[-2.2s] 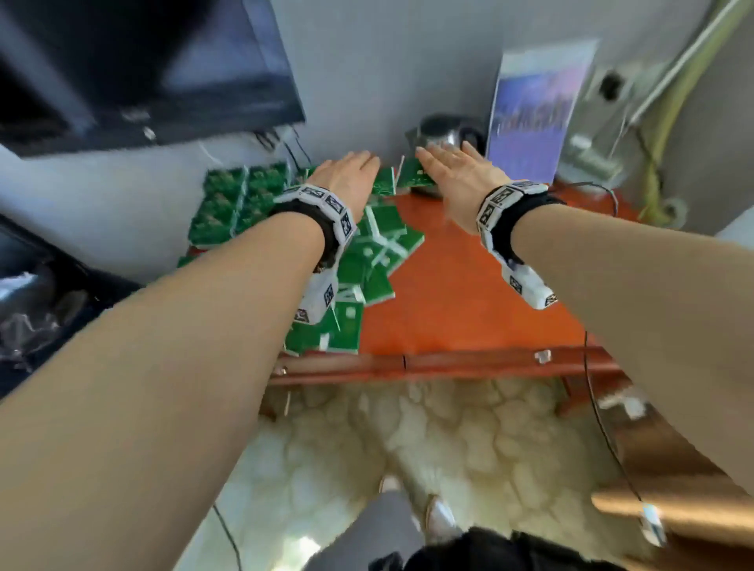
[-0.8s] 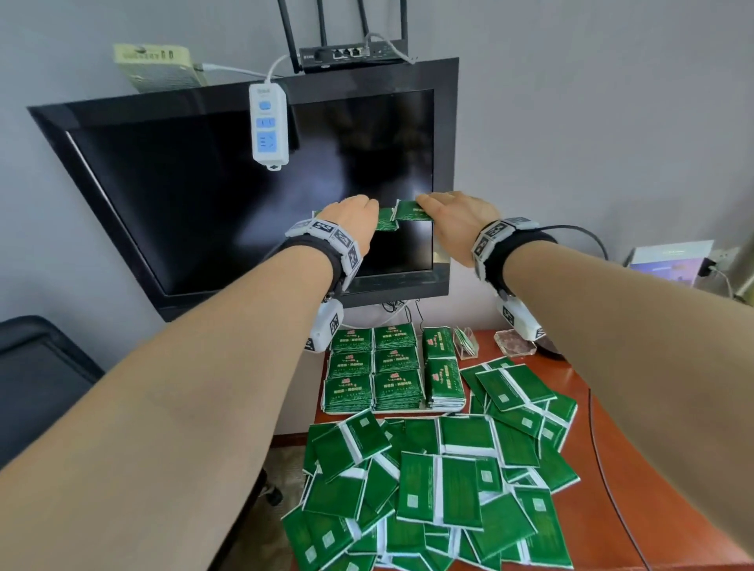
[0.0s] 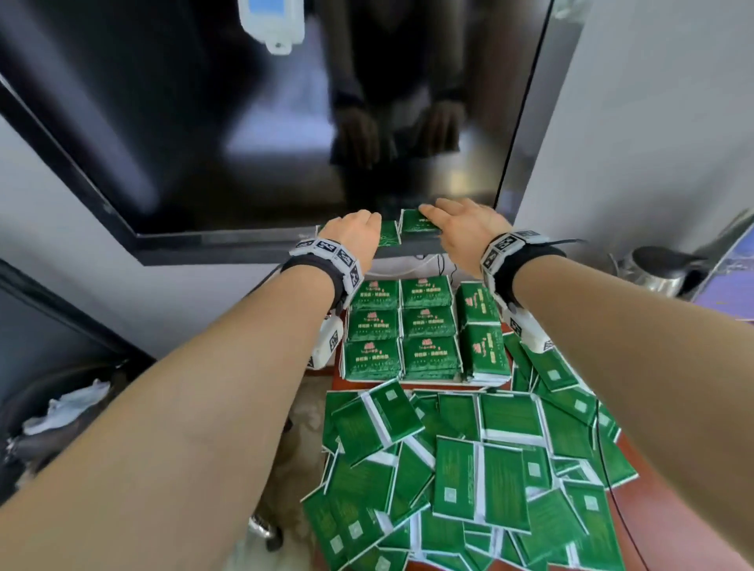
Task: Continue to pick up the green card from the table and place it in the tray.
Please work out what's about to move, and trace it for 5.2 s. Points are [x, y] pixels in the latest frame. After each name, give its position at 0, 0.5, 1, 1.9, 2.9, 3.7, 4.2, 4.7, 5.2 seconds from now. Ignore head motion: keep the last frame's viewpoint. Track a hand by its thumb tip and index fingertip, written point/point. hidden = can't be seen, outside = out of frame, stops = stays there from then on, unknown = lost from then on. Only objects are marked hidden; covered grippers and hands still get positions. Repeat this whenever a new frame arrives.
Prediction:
green card: [385, 233] [382, 320] [389, 321] stops
green card: [418, 221] [420, 319] stops
left hand: [356, 246]/[373, 219] [360, 330]/[373, 297] [371, 333]/[387, 298] [402, 332]/[397, 297] [643, 257]/[638, 261] [589, 349]/[580, 355] [565, 365]/[541, 333] [564, 380]/[539, 353] [570, 394]/[521, 371]
right hand: [445, 232]/[425, 199] [446, 329]/[420, 305] [450, 329]/[419, 302] [432, 326]/[424, 298] outside/[752, 263] [663, 335]/[653, 339] [579, 363]/[594, 344] [574, 364]/[588, 355] [574, 360]/[593, 353]

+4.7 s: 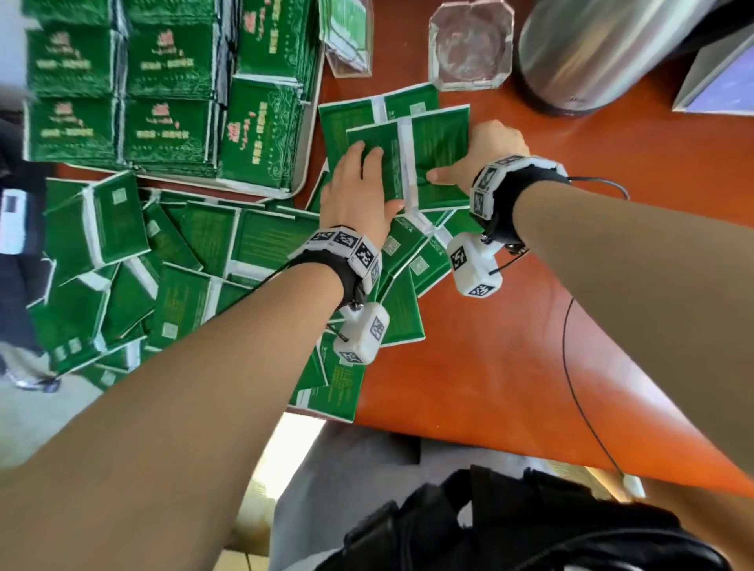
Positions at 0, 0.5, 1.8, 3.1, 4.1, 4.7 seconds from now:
green card: [398, 241] [394, 242] [434, 390] [450, 417] hidden hidden
green card: [410, 159] [410, 157] [539, 369] [524, 400] hidden hidden
left hand: [395, 201]/[373, 150] [391, 225]/[331, 179] [412, 369]/[393, 371] [438, 423]/[458, 383] unknown
right hand: [425, 175]/[465, 161] [430, 168]/[467, 159] [601, 370]/[600, 366] [496, 446]/[513, 389] unknown

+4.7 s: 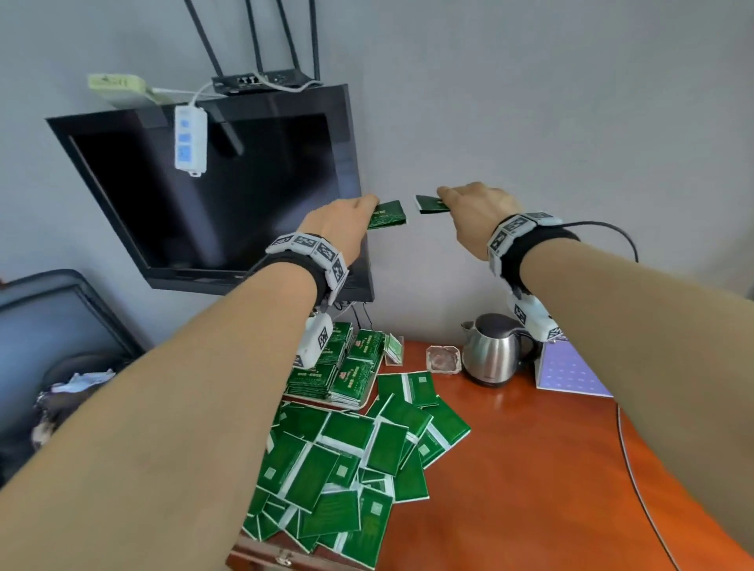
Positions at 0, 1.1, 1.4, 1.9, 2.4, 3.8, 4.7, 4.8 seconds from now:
green card: [385, 214] [277, 331] [273, 356] [273, 366] stops
green card: [431, 204] [315, 329] [310, 366] [307, 374] stops
left hand: [343, 231]/[371, 206] [255, 340]/[276, 325] [251, 368]/[273, 351] [253, 378]/[282, 357] [268, 381]/[283, 354] [394, 434]/[403, 399] [394, 445]/[405, 426] [398, 439]/[406, 424]
right hand: [468, 212]/[449, 197] [332, 332]/[325, 320] [324, 367]/[319, 349] [319, 378]/[310, 357] [321, 383]/[304, 360] [460, 433]/[455, 401] [420, 417]/[429, 415] [424, 421]/[432, 415]

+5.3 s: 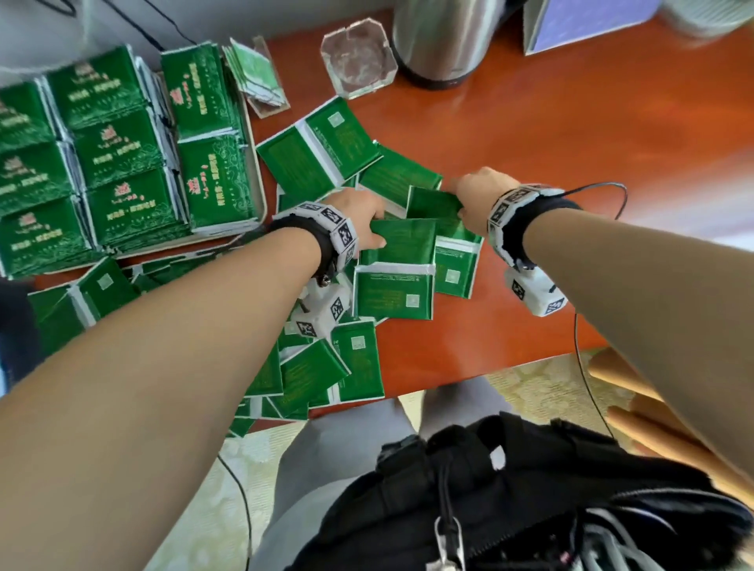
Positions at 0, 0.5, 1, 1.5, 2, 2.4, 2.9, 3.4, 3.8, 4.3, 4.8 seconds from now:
green card: [395, 268] [449, 314] [469, 346] [458, 374] [487, 414] outside hidden hidden outside [182, 151] [204, 155]
green card: [450, 241] [525, 268] [525, 300] [523, 334] [525, 385] [748, 394] hidden hidden outside [174, 64] [186, 96]
left hand: [384, 238]/[375, 219] [422, 284]/[413, 272] [462, 357]/[454, 305] [442, 384]/[457, 341] [442, 425]/[465, 377] [473, 541]/[467, 439] unknown
right hand: [472, 205]/[457, 197] [556, 231]/[532, 218] [562, 317]/[536, 280] [527, 376]/[518, 318] [566, 393]/[532, 358] outside unknown

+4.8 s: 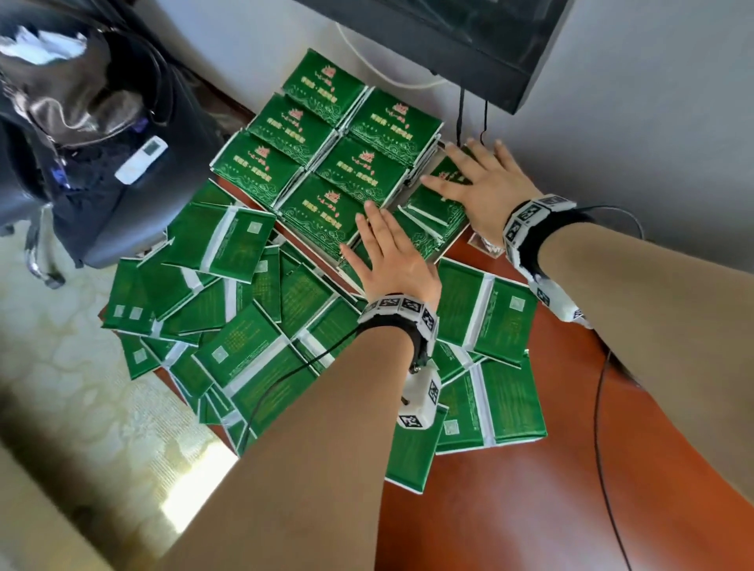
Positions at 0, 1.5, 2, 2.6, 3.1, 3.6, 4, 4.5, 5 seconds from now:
green card: [406, 239] hidden [398, 252] stops
green card: [481, 311] [481, 311] [481, 311] [478, 338] [470, 337] [470, 332] [485, 378] [459, 473] [495, 543]
green card: [488, 404] [488, 404] [488, 404] [484, 406] [480, 402] [486, 402] [527, 470] outside outside
left hand: [422, 260]/[380, 211] [439, 334]/[452, 254] [423, 363]/[461, 315] [488, 325]/[531, 334] [492, 320]/[534, 332] [489, 325]/[519, 325] [492, 363]/[501, 350] [462, 451]/[474, 445] [517, 534]/[518, 519]
right hand: [477, 206]/[421, 172] [622, 374]/[612, 320] [554, 491]/[566, 443] [512, 398]/[553, 394] [496, 393]/[535, 395] [498, 388]/[532, 395] [571, 484]/[575, 464] outside outside

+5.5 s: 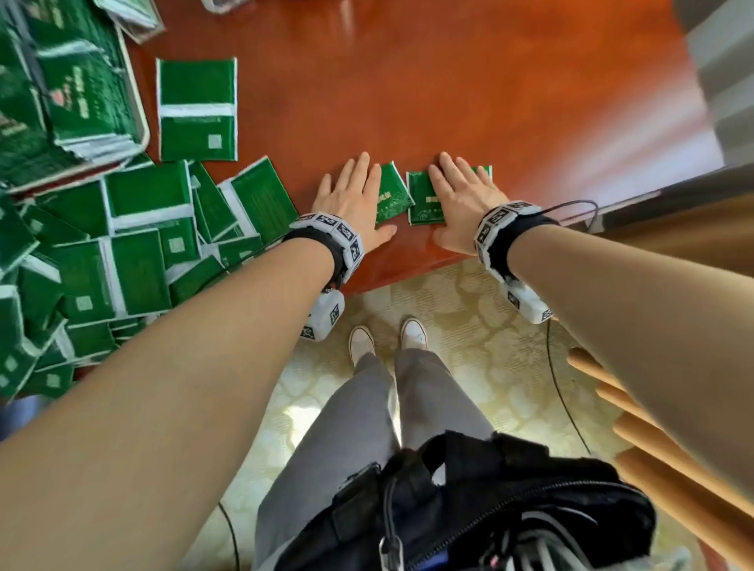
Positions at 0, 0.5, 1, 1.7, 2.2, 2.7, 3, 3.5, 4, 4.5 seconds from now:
green card: [386, 192] [391, 262] [324, 239] hidden hidden hidden outside outside outside outside
green card: [438, 195] [446, 245] [381, 267] hidden hidden hidden hidden outside outside outside
left hand: [394, 228]/[372, 167] [365, 292]/[385, 239] [245, 276]/[293, 195] unknown
right hand: [436, 233]/[437, 167] [450, 271]/[436, 223] [435, 251]/[407, 200] unknown

